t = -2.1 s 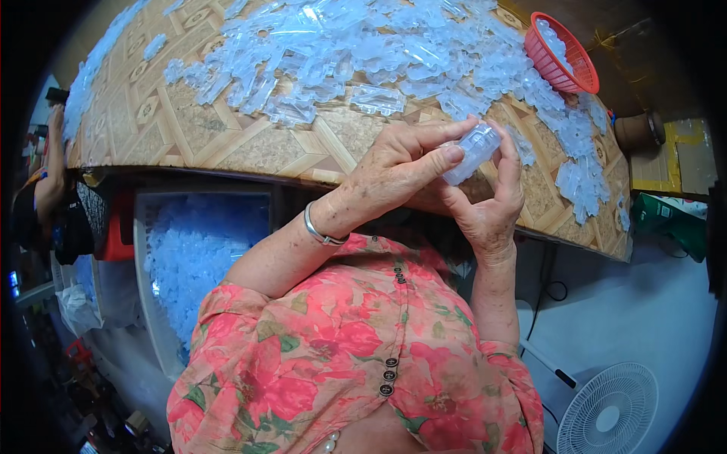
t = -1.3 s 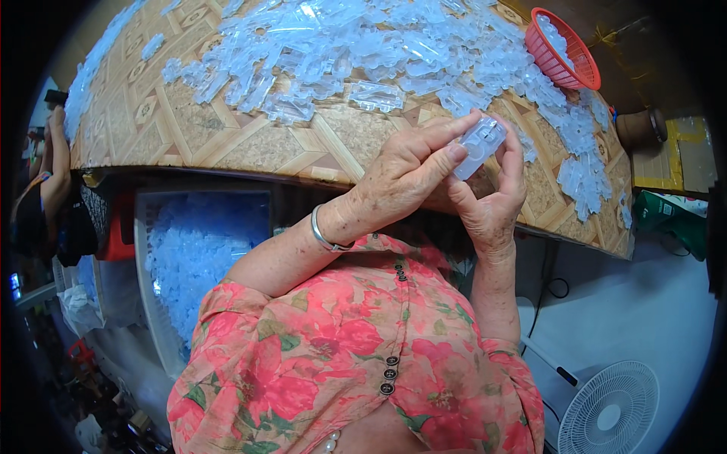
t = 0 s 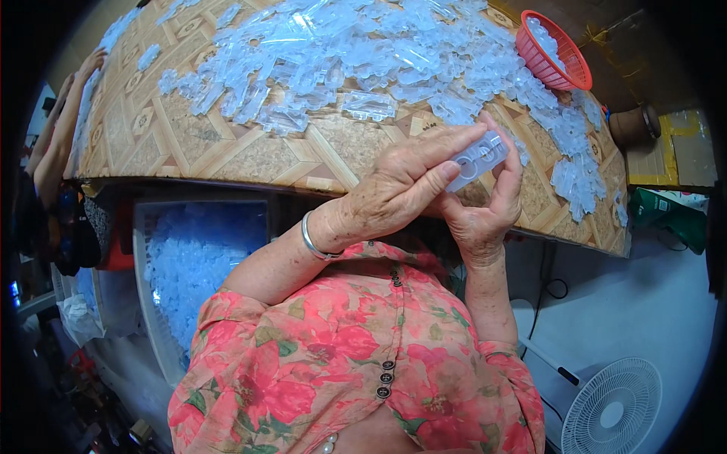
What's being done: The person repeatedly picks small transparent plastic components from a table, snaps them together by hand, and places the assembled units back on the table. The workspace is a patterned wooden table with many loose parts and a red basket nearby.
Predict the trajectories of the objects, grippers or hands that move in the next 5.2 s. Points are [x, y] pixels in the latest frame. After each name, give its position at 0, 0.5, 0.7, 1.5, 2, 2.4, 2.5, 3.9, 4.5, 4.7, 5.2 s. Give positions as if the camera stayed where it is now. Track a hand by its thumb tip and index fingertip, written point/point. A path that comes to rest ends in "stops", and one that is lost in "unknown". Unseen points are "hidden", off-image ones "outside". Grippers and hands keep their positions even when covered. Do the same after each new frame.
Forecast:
clear plastic case with round hole: [475, 159] [467, 157] [467, 156] [445, 163] [446, 164] [429, 141] [429, 143] [384, 168] [400, 171] stops
left hand: [457, 169]/[479, 129] [449, 163]/[471, 129] [451, 170]/[471, 125] [438, 180]/[448, 146] [441, 182]/[446, 144] [422, 150]/[423, 126] [422, 147]/[423, 124] [378, 182]/[385, 149] [392, 179]/[396, 153] [395, 179]/[397, 153] [401, 178]/[397, 144]
right hand: [426, 180]/[496, 128] [427, 180]/[488, 123] [426, 180]/[489, 123] [455, 176]/[463, 143] [456, 174]/[465, 150] [501, 113]/[507, 96] [516, 105]/[522, 91] [419, 179]/[422, 151] [398, 176]/[397, 155] [398, 174]/[396, 150] [413, 162]/[417, 147]

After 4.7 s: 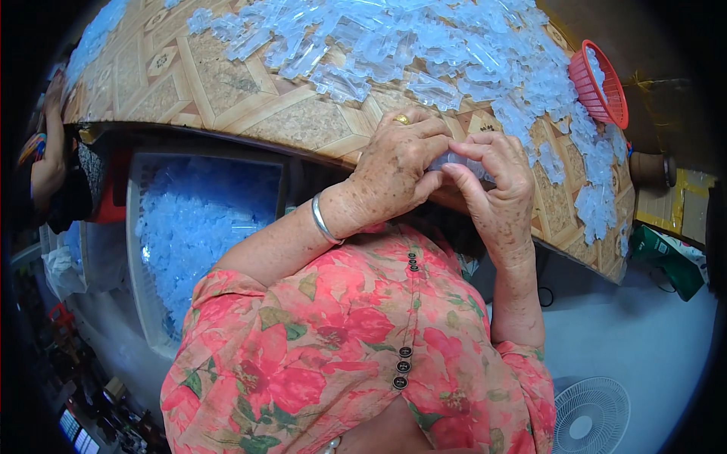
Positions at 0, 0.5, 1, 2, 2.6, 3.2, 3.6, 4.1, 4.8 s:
clear plastic half shell: [340, 83] [340, 83] [340, 83] [340, 83] [375, 107] [382, 105] [388, 103] [477, 128] [505, 149]
clear plastic half shell: [551, 163] [551, 163] [551, 163] [551, 163] [551, 163] [551, 163] [557, 168] [552, 177] [546, 184]
left hand: [443, 171]/[451, 147] [458, 174]/[458, 139] [462, 164]/[471, 159] [286, 149]/[275, 121] [369, 130]/[383, 82] [372, 123]/[370, 91] [363, 115]/[363, 98] [463, 138]/[463, 116] [500, 170]/[507, 140]
right hand: [451, 169]/[456, 144] [468, 160]/[471, 145] [458, 156]/[460, 155] [477, 157]/[477, 146] [477, 172]/[478, 166] [553, 186]/[570, 175] [544, 181]/[565, 175] [543, 205]/[557, 180] [514, 196]/[568, 160]

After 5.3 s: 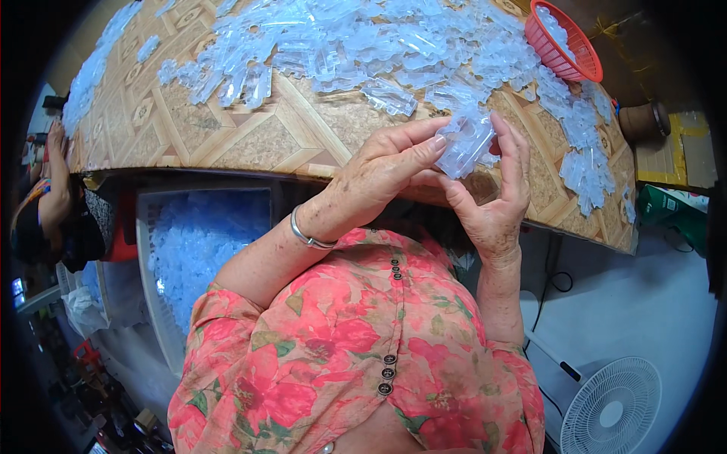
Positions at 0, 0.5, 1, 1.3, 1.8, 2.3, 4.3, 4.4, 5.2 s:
clear plastic half shell: [459, 138] [440, 142] [452, 140] [457, 146] [454, 150] [454, 155] [454, 148] [453, 148] [421, 148]
clear plastic half shell: [474, 148] [523, 131] stops
clear plastic half shell: hidden [576, 169] [574, 170] [558, 167] [465, 154] [465, 153] [457, 152] [456, 152] [423, 146]
left hand: [437, 138]/[456, 125] [424, 128]/[444, 120] [442, 135]/[454, 120] [454, 153]/[459, 125] [446, 155]/[465, 133] [440, 158]/[450, 115] [446, 172]/[461, 120] [446, 174]/[461, 122] [407, 157]/[414, 129]
right hand: [444, 176]/[493, 116] [541, 144]/[529, 123] [563, 181]/[586, 177] [555, 180]/[566, 177] [449, 187]/[469, 153] [440, 198]/[479, 124] [426, 178]/[479, 122] [426, 177]/[476, 122] [427, 166]/[434, 133]

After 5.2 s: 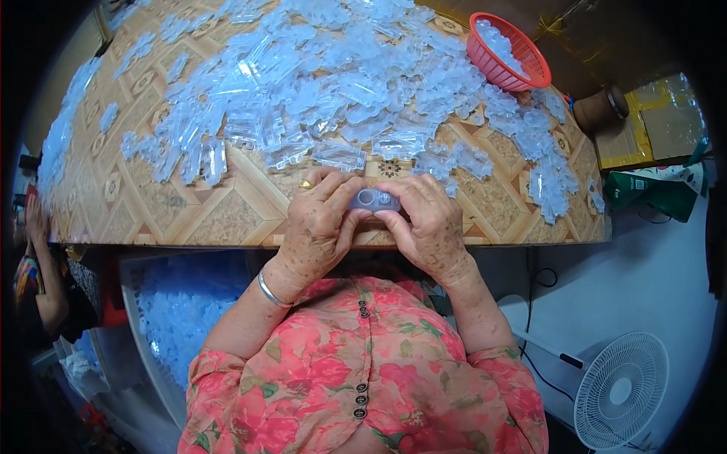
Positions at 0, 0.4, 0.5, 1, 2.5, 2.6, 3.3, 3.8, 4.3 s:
clear plastic half shell: [374, 201] [378, 198] [376, 197] [372, 195] [375, 195] [375, 196] [379, 208] [381, 207] [232, 282]
clear plastic half shell: [374, 203] [378, 200] [376, 199] [373, 198] [375, 198] [376, 198] [380, 210] [383, 210] [236, 283]
small clear plastic cap: hidden hidden hidden [498, 168] [392, 195] [396, 193] hidden hidden hidden
left hand: [363, 210]/[365, 184] [367, 211]/[367, 182] [367, 211]/[367, 180] [365, 210]/[363, 177] [367, 208]/[364, 171] [368, 210]/[359, 171] [374, 194]/[384, 185] [376, 193]/[382, 187] [230, 276]/[228, 261]
right hand: [383, 216]/[384, 184] [474, 125]/[476, 112] [481, 118]/[482, 108] [495, 175]/[497, 163] [383, 198]/[385, 173] [396, 198]/[399, 166] [379, 192]/[378, 199] [379, 189]/[382, 198] [394, 199]/[388, 184]

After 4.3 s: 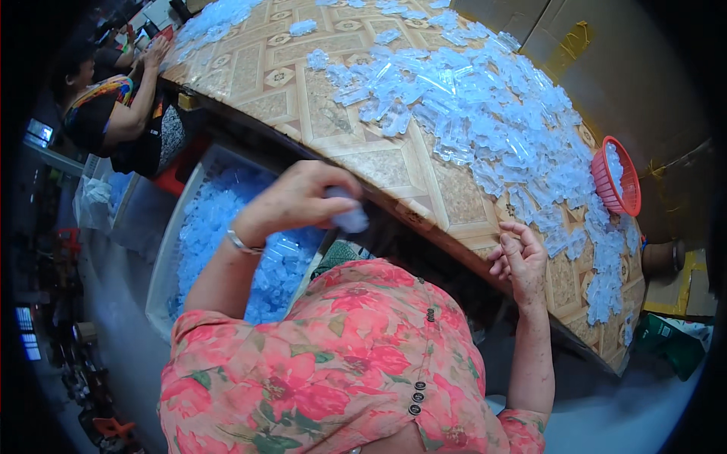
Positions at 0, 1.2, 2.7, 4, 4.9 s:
clear plastic half shell: hidden [482, 157] [498, 213] stops
bunch of loose clear plastic parts: [483, 47] [483, 47] [483, 47] [483, 47] [501, 70]
left hand: [352, 208]/[355, 197] [480, 140]/[487, 154] [453, 50]/[441, 30] [518, 109]/[514, 80] [510, 56]/[494, 41]
right hand: [502, 234]/[500, 223] [507, 238]/[507, 226] [490, 261]/[503, 247] [527, 251]/[538, 237] [505, 262]/[516, 252]

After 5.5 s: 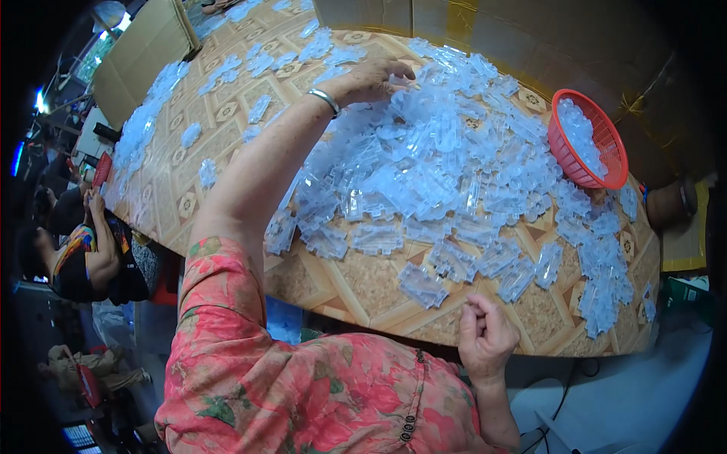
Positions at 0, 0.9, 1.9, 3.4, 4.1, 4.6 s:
clear plastic half shell: [423, 286] [457, 285] [441, 270] [466, 293] [459, 297] [456, 297]
clear plastic half shell: hidden [431, 289] [379, 250] [442, 298] [448, 302] [446, 302]
bunch of loose clear plastic parts: [409, 108] [374, 166] hidden hidden hidden hidden
left hand: [409, 95]/[410, 77] [397, 238]/[464, 267] [348, 241]/[388, 223] [422, 320]/[459, 262] [427, 313]/[463, 266] [428, 317]/[462, 270]
right hand: [464, 307]/[471, 296] [449, 320]/[484, 274] [436, 300]/[461, 280] [434, 318]/[483, 278] [439, 320]/[475, 282] [432, 318]/[472, 275]

